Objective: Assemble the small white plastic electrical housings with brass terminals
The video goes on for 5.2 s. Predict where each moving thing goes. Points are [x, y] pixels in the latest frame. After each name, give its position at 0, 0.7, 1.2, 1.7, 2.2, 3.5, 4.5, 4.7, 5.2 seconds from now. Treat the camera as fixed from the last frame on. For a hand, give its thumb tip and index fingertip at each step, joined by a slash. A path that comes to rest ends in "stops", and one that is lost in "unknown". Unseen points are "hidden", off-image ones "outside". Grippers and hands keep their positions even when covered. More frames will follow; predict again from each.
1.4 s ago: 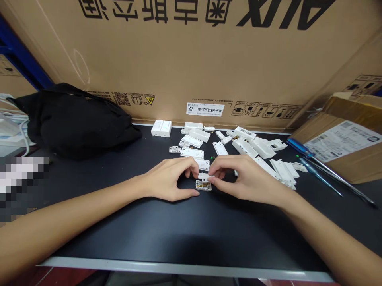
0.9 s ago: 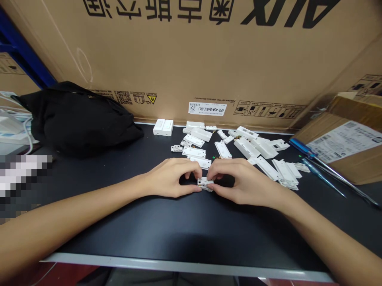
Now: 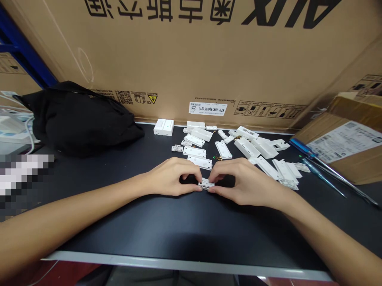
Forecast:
small white terminal block with brass contacts: [206, 185] [207, 185] [213, 224] [178, 186] [166, 169] [176, 179] [217, 193] [222, 192] [220, 190]
small white terminal block cap: [206, 183] [207, 184] [213, 221] hidden hidden hidden hidden hidden hidden
flat white base plate with holes: [201, 162] [201, 162] [201, 162] [201, 162] [201, 162] [198, 167] [195, 192] [198, 194] [204, 196]
left hand: [201, 190]/[199, 185] [200, 188]/[197, 190] [204, 229]/[199, 230] [170, 193]/[167, 191] [169, 176]/[169, 168] [174, 185]/[176, 178] [191, 177]/[203, 190] [185, 183]/[195, 194] [194, 200]/[199, 192]
right hand: [210, 189]/[212, 188] [209, 191]/[214, 190] [217, 230]/[217, 228] [222, 234]/[211, 223] [225, 237]/[214, 231] [208, 188]/[201, 173] [221, 200]/[222, 196] [221, 199]/[226, 196] [221, 197]/[225, 193]

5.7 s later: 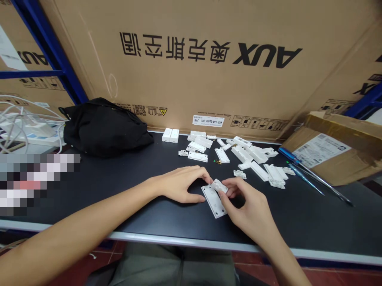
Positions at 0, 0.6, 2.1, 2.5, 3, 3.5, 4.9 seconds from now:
small white terminal block with brass contacts: [220, 187] [214, 194] [214, 195] [213, 196] stops
small white terminal block: [183, 153] [183, 153] [183, 153] [183, 153] [183, 153] [184, 155] [194, 173]
left hand: [203, 201]/[209, 185] [202, 202]/[206, 189] [202, 201]/[209, 194] [202, 202]/[206, 196] [200, 184]/[202, 178] [182, 157]/[181, 155] [193, 179]/[195, 168]
right hand: [222, 190]/[222, 186] [218, 197]/[214, 193] [217, 195]/[215, 195] [216, 195]/[214, 200] [218, 197]/[216, 200] [219, 196]/[215, 197] [218, 198]/[213, 199]

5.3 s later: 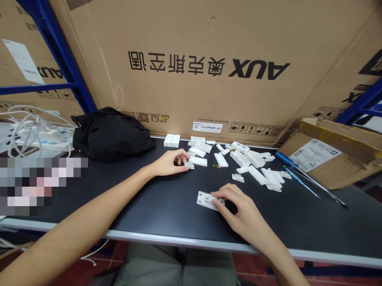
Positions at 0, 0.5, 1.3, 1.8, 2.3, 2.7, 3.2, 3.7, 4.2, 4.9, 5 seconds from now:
small white terminal block: [189, 165] [181, 155] stops
flat white base plate with holes: [198, 160] [198, 160] [203, 173] [203, 177] [203, 167] stops
white rectangular housing cover: [204, 147] [204, 147] [204, 147] [204, 147] [204, 146] [207, 145] [191, 151] [199, 169] [199, 166] [203, 176] [203, 175]
left hand: [189, 169]/[189, 160] [180, 158]/[179, 151] [195, 179]/[196, 179] [194, 180]/[199, 175] [191, 169]/[192, 169] [195, 162]/[194, 145] [192, 154]/[191, 150] [198, 172]/[199, 165] [198, 169]/[198, 162] [201, 180]/[203, 171] [201, 179]/[202, 170]
right hand: [215, 199]/[211, 200] [216, 199]/[212, 200] [213, 202]/[210, 200] [221, 167]/[219, 168] [205, 147]/[206, 144] [212, 139]/[211, 148] [219, 150]/[218, 153] [240, 152]/[237, 153] [231, 154]/[224, 152] [227, 153]/[223, 151] [226, 152]/[223, 146]

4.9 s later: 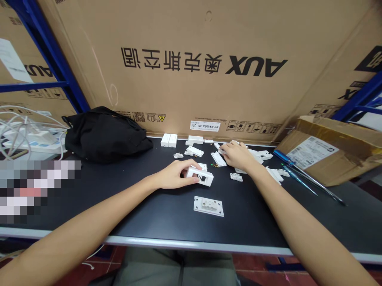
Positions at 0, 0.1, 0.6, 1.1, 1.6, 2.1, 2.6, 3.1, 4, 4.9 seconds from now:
white rectangular housing cover: [201, 176] [200, 175] [194, 159] [194, 161] [196, 161] [196, 162] [195, 163] [194, 164] [192, 161] [187, 155]
small white rocker button: [222, 151] [222, 148] [217, 146] [205, 154] [208, 150] [204, 153] [205, 159] [194, 161] [192, 158] hidden
left hand: [199, 181]/[200, 171] [199, 180]/[200, 170] [194, 161]/[195, 155] [196, 165]/[195, 157] [192, 157]/[194, 158] [192, 157]/[192, 158] [193, 162]/[190, 159] [193, 160]/[189, 159] [193, 164]/[185, 158] [189, 156]/[182, 152]
right hand: [225, 152]/[221, 150] [224, 151]/[221, 145] [218, 150]/[217, 149] [206, 158]/[211, 154] [207, 157]/[205, 151] [205, 160]/[201, 152] [205, 163]/[200, 155] [199, 159]/[201, 159] [195, 164]/[193, 158] [217, 163]/[212, 163]

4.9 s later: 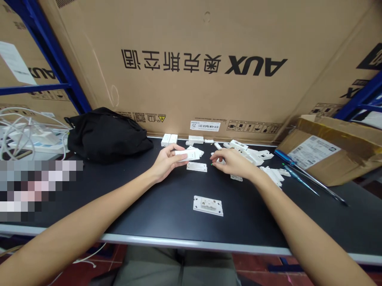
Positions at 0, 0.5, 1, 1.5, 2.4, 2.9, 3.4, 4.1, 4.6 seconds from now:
white rectangular housing cover: [187, 155] [189, 158] [191, 160] [190, 158] [190, 156] [190, 156] [188, 153] [191, 161] [191, 163]
left hand: [189, 155]/[182, 152] [190, 156]/[184, 154] [192, 159]/[186, 156] [194, 160]/[190, 155] [194, 161]/[190, 155] [196, 162]/[190, 156] [189, 155]/[183, 152] [186, 159]/[183, 155] [189, 161]/[186, 157]
right hand: [216, 162]/[212, 162] [216, 164]/[210, 164] [215, 166]/[209, 166] [202, 156]/[204, 155] [203, 157]/[200, 159] [202, 157]/[200, 159] [198, 159]/[193, 158] [195, 166]/[191, 164] [194, 167]/[192, 168]

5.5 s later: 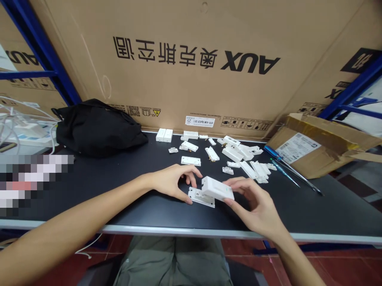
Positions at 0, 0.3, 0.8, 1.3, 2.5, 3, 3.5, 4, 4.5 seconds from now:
small white terminal block with brass contacts: [203, 196] hidden hidden hidden hidden [202, 186] hidden hidden hidden
flat white base plate with holes: [201, 198] [201, 198] [203, 197] [200, 193] hidden [199, 186] hidden hidden hidden
white rectangular housing cover: [217, 189] [206, 191] [207, 191] [205, 190] [205, 189] [218, 182] [204, 188] stops
left hand: [192, 205]/[202, 179] [192, 201]/[200, 174] [193, 204]/[201, 176] [193, 202]/[200, 176] [199, 200]/[201, 182] [198, 197]/[201, 178] [196, 202]/[204, 181] stops
right hand: [227, 198]/[231, 190] [215, 200]/[212, 190] [213, 200]/[206, 186] [209, 200]/[207, 198] [202, 197]/[209, 199] [209, 190]/[212, 192] [200, 196]/[210, 199] [202, 195]/[207, 196] [201, 196]/[210, 199]

